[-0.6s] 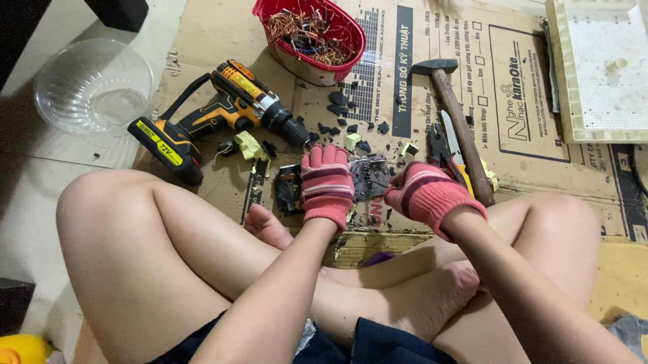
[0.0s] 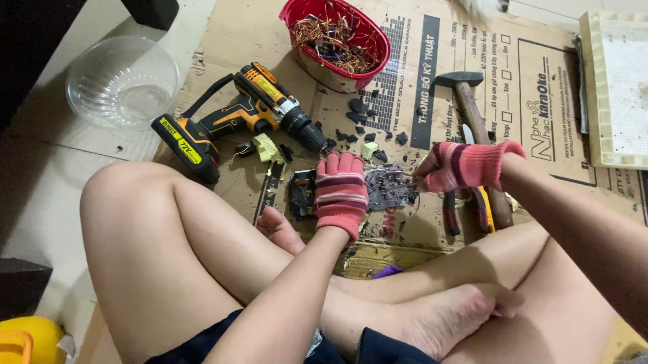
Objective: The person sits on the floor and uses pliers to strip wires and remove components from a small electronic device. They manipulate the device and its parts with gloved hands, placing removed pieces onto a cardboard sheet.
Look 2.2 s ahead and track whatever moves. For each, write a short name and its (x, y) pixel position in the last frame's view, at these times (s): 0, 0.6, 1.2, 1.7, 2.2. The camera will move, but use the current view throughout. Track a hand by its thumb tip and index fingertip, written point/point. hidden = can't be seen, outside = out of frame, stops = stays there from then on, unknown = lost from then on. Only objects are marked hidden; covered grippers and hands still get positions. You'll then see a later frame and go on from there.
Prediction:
small thin metal screwdriver: (408, 185) (407, 198) (403, 197) (419, 196) (401, 197)
left hand: (365, 179)/(360, 167) (366, 178)/(360, 167) (366, 178)/(359, 167) (364, 188)/(352, 173) (360, 224)/(344, 168)
right hand: (427, 191)/(415, 189) (415, 209)/(410, 200) (410, 212)/(405, 202) (423, 218)/(426, 196) (404, 222)/(403, 202)

